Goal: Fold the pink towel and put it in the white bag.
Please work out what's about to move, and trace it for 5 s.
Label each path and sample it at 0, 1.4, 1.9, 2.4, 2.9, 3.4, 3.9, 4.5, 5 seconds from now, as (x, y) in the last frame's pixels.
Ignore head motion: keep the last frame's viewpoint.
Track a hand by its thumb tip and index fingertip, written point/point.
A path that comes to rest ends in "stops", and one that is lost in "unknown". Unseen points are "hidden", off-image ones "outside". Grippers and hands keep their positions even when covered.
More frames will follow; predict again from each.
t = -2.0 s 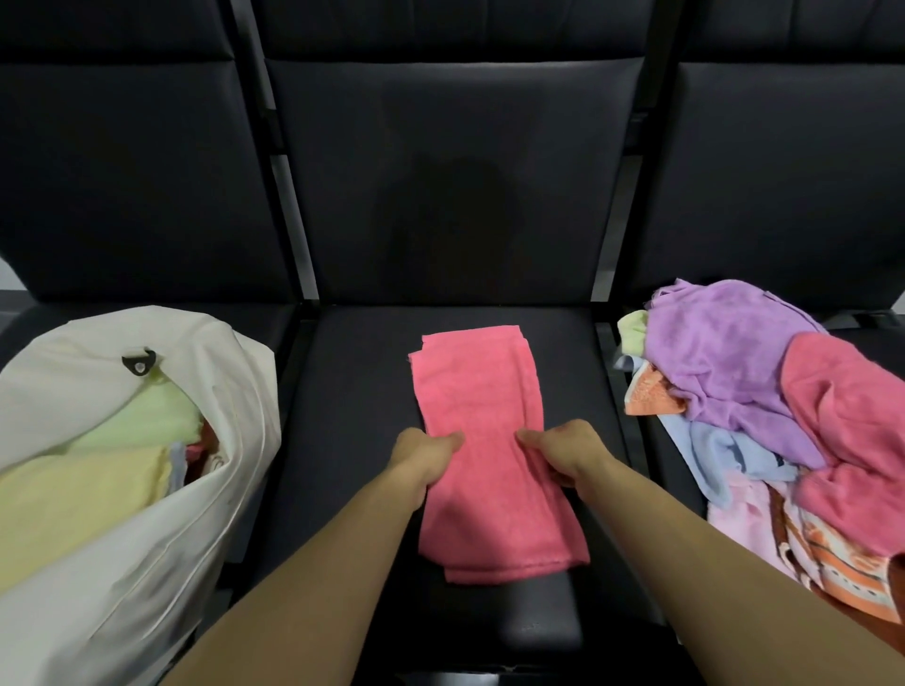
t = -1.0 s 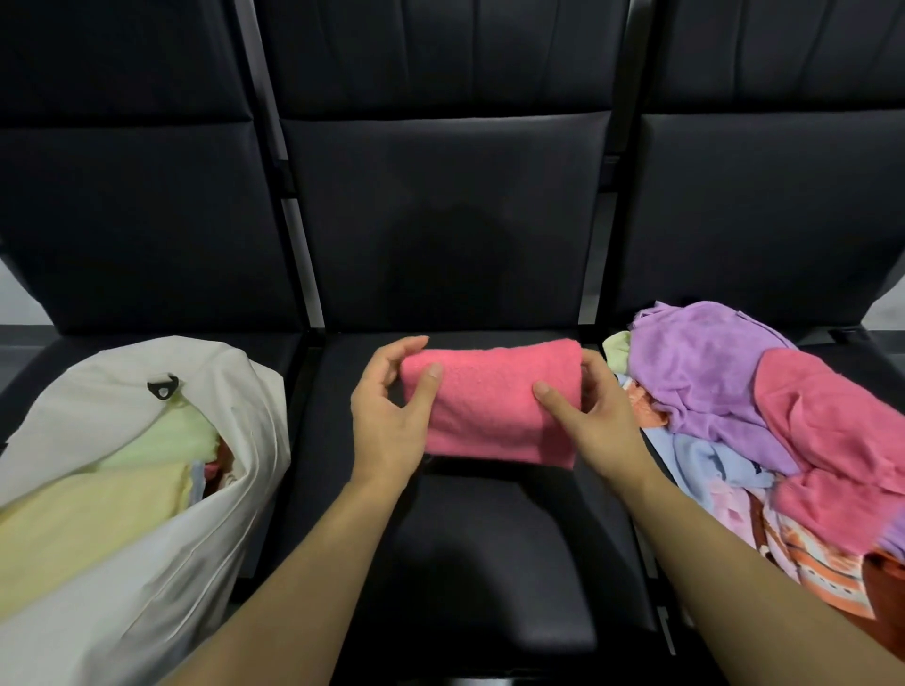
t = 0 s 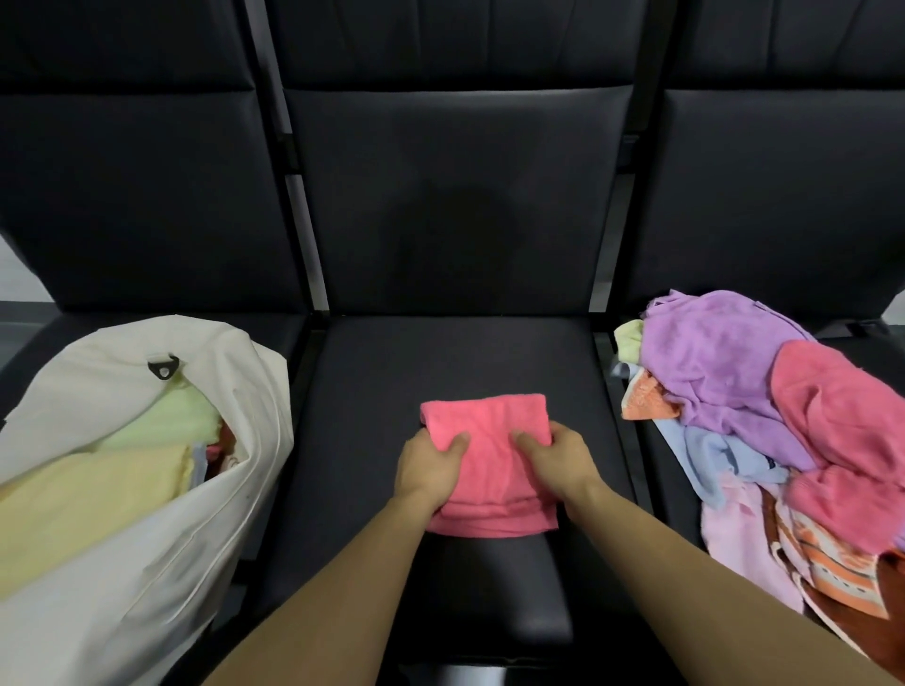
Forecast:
pink towel: (489, 464) (171, 448) (129, 405) (129, 403) (122, 409) stops
pink towel with white tag: (844, 436) (844, 436) (844, 436) (844, 436) (844, 436) (844, 436) (844, 436) outside (801, 410)
left hand: (463, 433)/(449, 442) (80, 408)/(70, 409) (51, 384)/(36, 349) (110, 425)/(126, 409) (143, 390)/(151, 350) (557, 428)/(545, 383) (713, 409)/(709, 416) (814, 389)/(807, 403) (614, 293)/(607, 317)
right hand: (515, 433)/(521, 441) (145, 367)/(161, 409) (124, 351)/(152, 358) (110, 417)/(136, 454) (168, 395)/(184, 349) (624, 433)/(631, 397) (795, 441)/(803, 419) (844, 408)/(849, 399) (779, 364)/(761, 398)

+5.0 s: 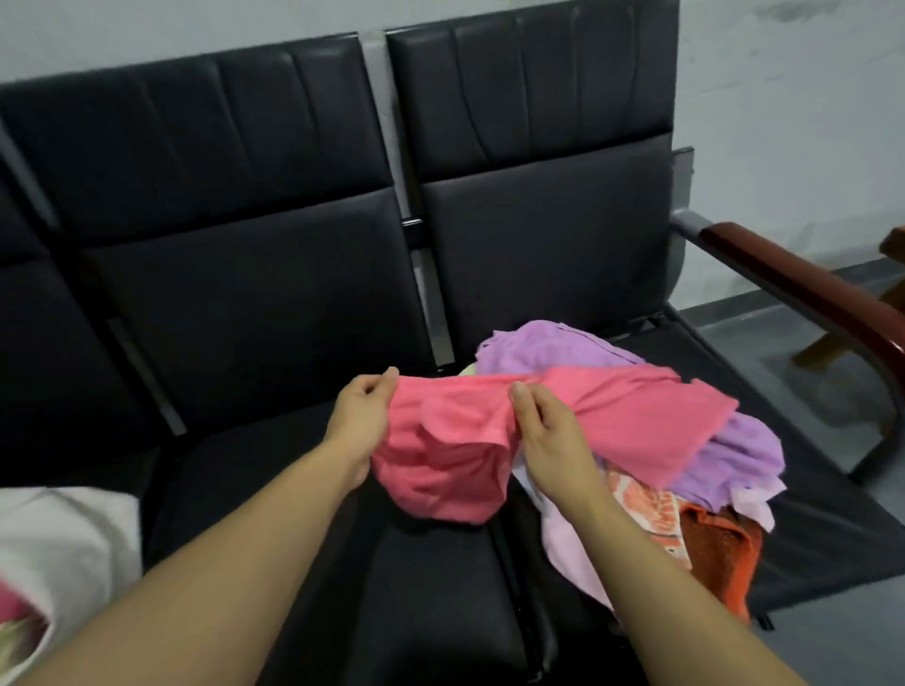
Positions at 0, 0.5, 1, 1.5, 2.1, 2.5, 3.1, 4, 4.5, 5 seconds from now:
pink towel with white tag: (530, 424) (289, 523) (265, 594) (262, 556) (325, 662) (301, 608) (175, 595) (141, 538) (139, 564) (225, 540)
left hand: (390, 364)/(398, 382) (175, 438)/(160, 467) (246, 565)/(273, 454) (133, 365)/(151, 374) (208, 505)/(204, 549) (117, 472)/(147, 519) outside outside outside outside
right hand: (514, 390)/(509, 420) (279, 337)/(282, 373) (247, 316)/(184, 411) (196, 477)/(205, 508) (67, 588)/(108, 604) (125, 614)/(184, 599) (179, 642)/(224, 600) (387, 494)/(380, 504) (426, 449)/(471, 473) (486, 373)/(496, 396)

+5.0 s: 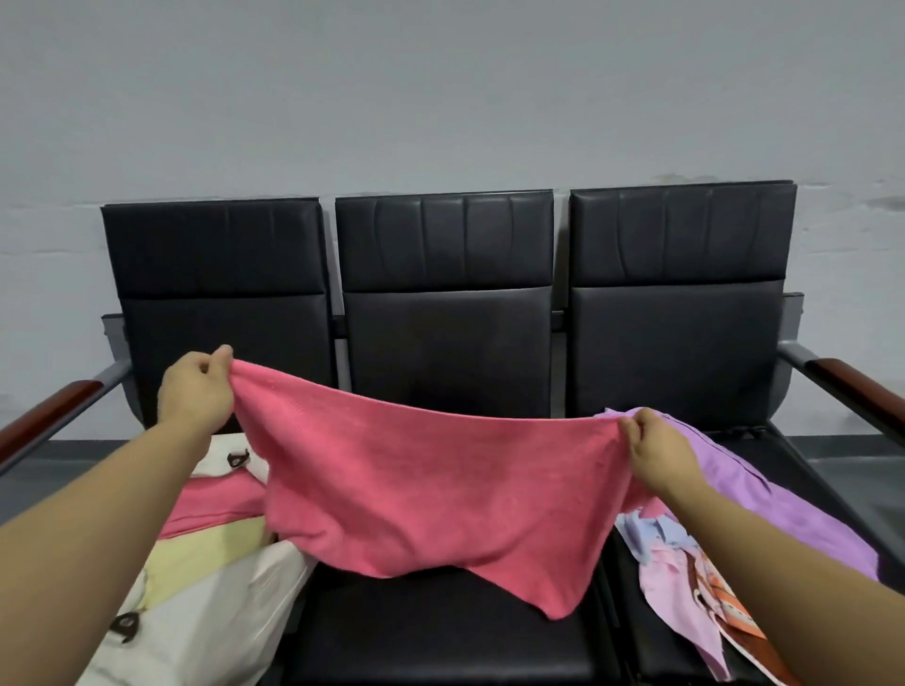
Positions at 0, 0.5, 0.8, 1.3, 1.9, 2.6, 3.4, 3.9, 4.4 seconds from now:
pink towel with white tag: (438, 488) (444, 453) (452, 474) (476, 526) (487, 530) (502, 512) (518, 509) (507, 510) (532, 525)
left hand: (223, 343)/(229, 374) (160, 337)/(182, 355) (100, 347)/(118, 354) (259, 395)/(260, 406) (367, 430)/(344, 431) (690, 543)/(687, 545) (694, 558)/(697, 569) (707, 539)/(696, 562) (754, 541)/(749, 556)
right hand: (629, 419)/(632, 438) (663, 373)/(666, 393) (709, 362)/(714, 391) (643, 411)/(659, 432) (591, 440)/(607, 435) (670, 465)/(657, 459) (646, 453)/(645, 439) (655, 443)/(664, 460) (706, 427)/(711, 433)

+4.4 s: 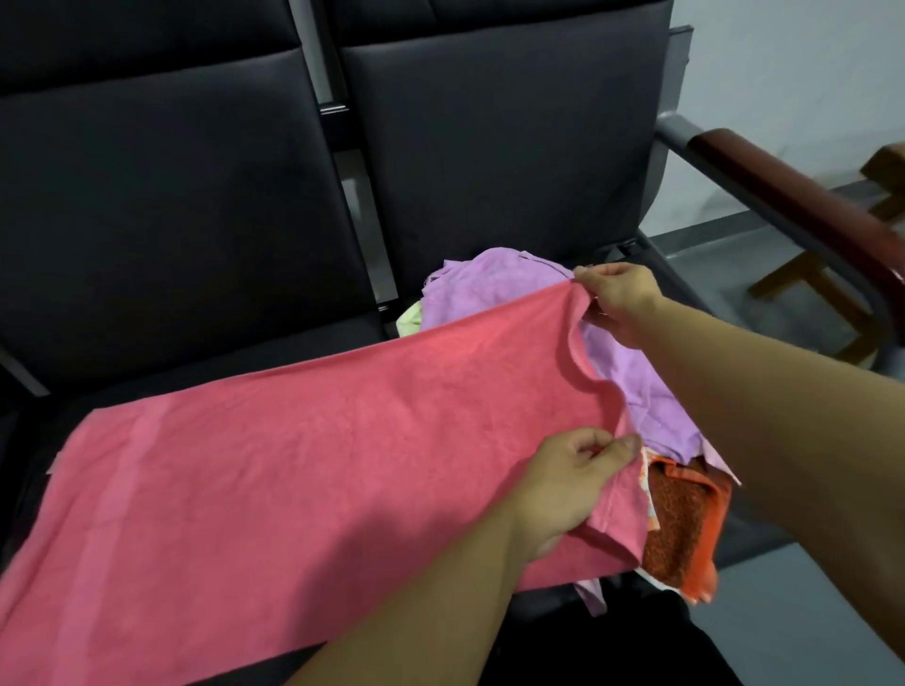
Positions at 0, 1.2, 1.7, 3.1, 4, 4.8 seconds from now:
pink towel with white tag: (332, 495) (162, 554) (214, 532) (107, 483) (228, 541) (257, 547)
left hand: (638, 441)/(631, 466) outside/(23, 573) (42, 616)/(11, 620) outside (216, 576)/(207, 570) (217, 527)/(178, 507)
right hand: (572, 269)/(578, 277) (108, 271)/(106, 309) (184, 375)/(200, 390) (287, 379)/(311, 382) (307, 505)/(297, 478) (301, 505)/(325, 515)

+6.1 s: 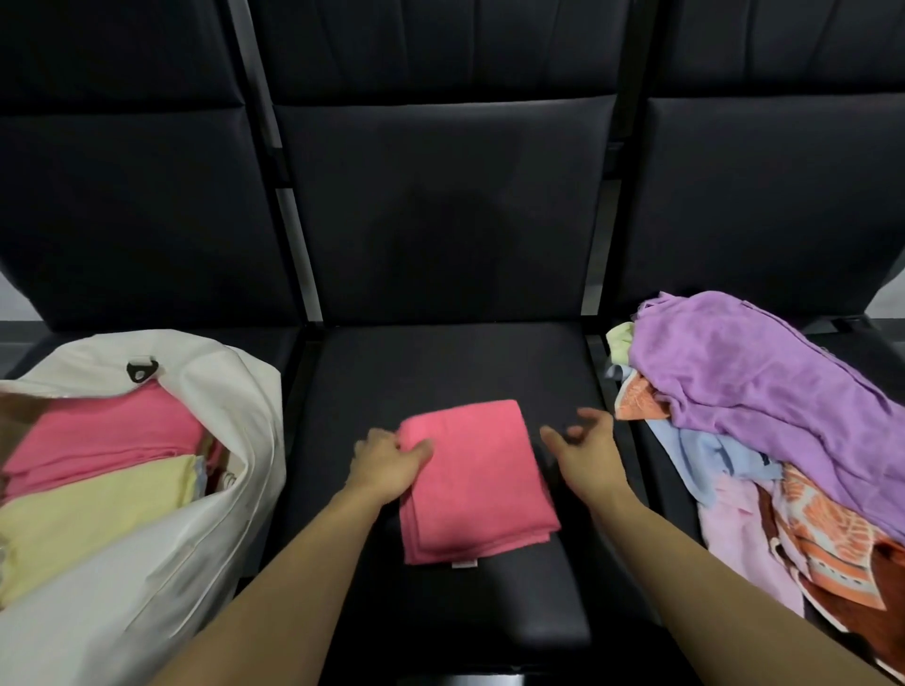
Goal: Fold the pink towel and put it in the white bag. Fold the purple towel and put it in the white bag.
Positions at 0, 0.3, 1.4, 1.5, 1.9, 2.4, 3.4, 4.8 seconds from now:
pink towel with white tag: (474, 481) (473, 478) (92, 482) (75, 483) (107, 458) (114, 438) (105, 414) hidden
purple towel: (764, 393) (764, 393) hidden hidden hidden hidden hidden (819, 392)
left hand: (432, 441)/(400, 447) (441, 452)/(401, 467) (15, 439)/(26, 455) (2, 464)/(11, 488) (47, 419)/(63, 384) (73, 408)/(90, 412) (20, 347)/(57, 371) (705, 377)/(650, 382)
right hand: (540, 430)/(571, 413) (520, 452)/(536, 475) (146, 442)/(123, 431) (121, 449)/(101, 435) (133, 407)/(131, 429) (136, 369)/(143, 393) (127, 362)/(123, 378) (831, 415)/(878, 388)

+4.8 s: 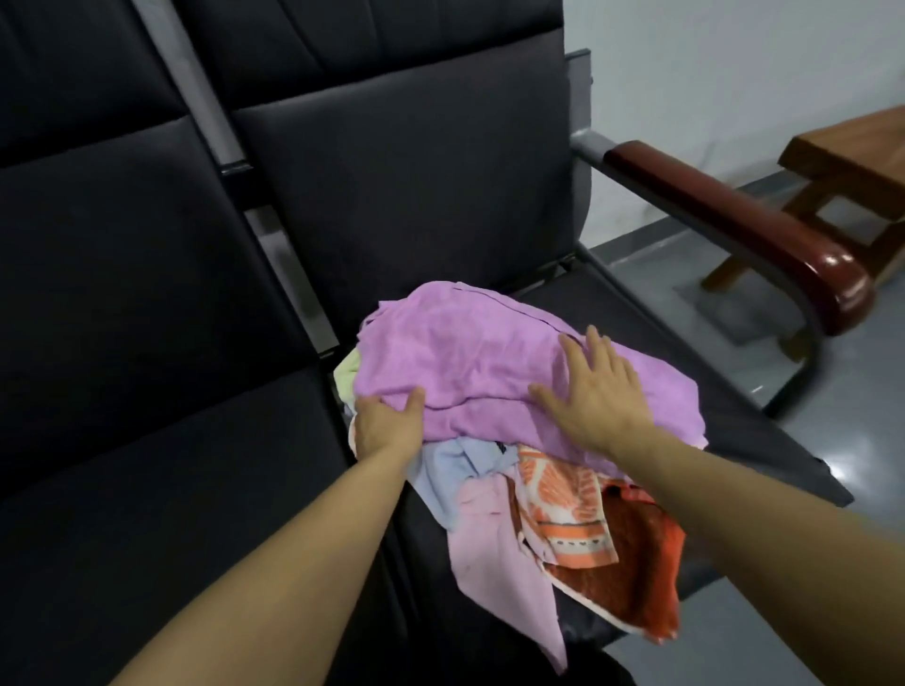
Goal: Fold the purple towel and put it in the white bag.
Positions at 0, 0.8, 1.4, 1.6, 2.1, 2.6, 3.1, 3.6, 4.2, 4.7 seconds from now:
purple towel: (509, 368) (341, 420) outside (260, 677) (268, 673) (181, 659) outside outside outside hidden
left hand: (422, 387)/(387, 408) (131, 479)/(131, 491) (177, 609)/(179, 566) (177, 644)/(166, 586) (221, 623)/(214, 623) outside outside outside unknown
right hand: (531, 384)/(566, 336) (398, 376)/(444, 370) (290, 559)/(296, 520) (363, 472)/(367, 427) (371, 585)/(392, 572) (260, 495)/(310, 506) (136, 572)/(256, 527) (290, 388)/(301, 429) (251, 380)/(300, 400) (244, 177)/(399, 343)

